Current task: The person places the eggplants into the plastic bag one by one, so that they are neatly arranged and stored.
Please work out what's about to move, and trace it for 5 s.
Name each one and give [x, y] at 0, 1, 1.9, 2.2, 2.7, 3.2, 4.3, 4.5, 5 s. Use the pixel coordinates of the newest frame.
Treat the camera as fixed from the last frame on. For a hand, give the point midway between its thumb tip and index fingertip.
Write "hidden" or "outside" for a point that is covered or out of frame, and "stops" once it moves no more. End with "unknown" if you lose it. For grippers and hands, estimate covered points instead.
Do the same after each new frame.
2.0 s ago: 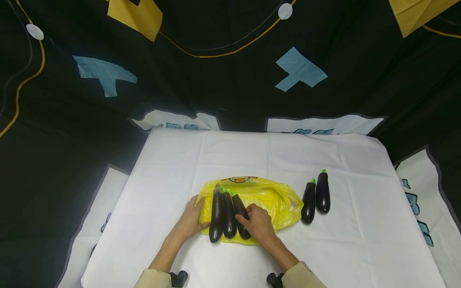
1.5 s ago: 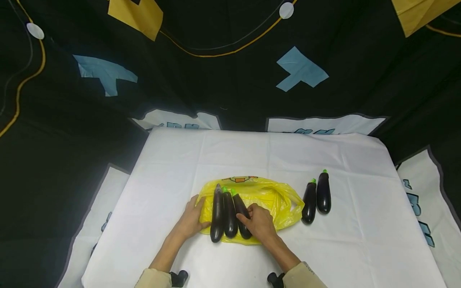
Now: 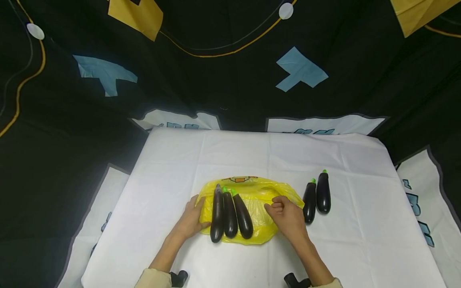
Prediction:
right hand: [263, 202] [326, 205] [323, 195] [321, 195] [320, 197] [320, 198] [323, 200] [323, 200] [320, 196]

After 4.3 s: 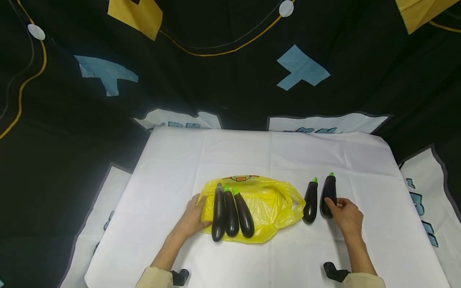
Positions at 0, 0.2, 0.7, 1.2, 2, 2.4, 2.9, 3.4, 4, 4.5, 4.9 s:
dark purple eggplant with green stem: [329, 196] [330, 196] [327, 191] [318, 185] [295, 184] [285, 187] [273, 195] [265, 200] [261, 203] [257, 207] [256, 208]
right hand: [325, 199] [325, 199] [322, 195] [313, 190] [292, 188] [282, 192] [269, 200] [261, 206] [257, 209] [253, 213] [253, 213]

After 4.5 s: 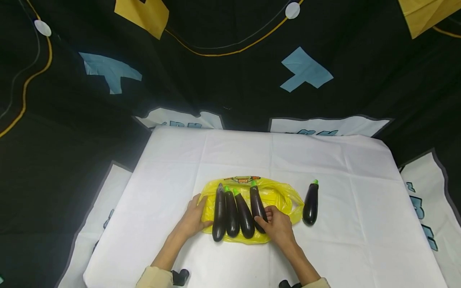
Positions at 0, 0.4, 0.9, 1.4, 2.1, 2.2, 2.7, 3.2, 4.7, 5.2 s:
right hand: [254, 213] [254, 214] [251, 216] [251, 216] [250, 216] [250, 216] [250, 216] [252, 215] [256, 212] [262, 207]

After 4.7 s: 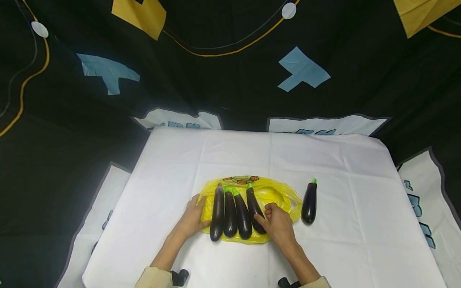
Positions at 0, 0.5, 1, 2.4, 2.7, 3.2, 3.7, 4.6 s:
dark purple eggplant with green stem: [309, 202] [309, 202] [309, 202] [310, 202] [310, 202] [310, 203] [310, 202] [298, 195]
right hand: [254, 212] [261, 207] [273, 203] [306, 201] [305, 203] [305, 204] [305, 203] [292, 195]

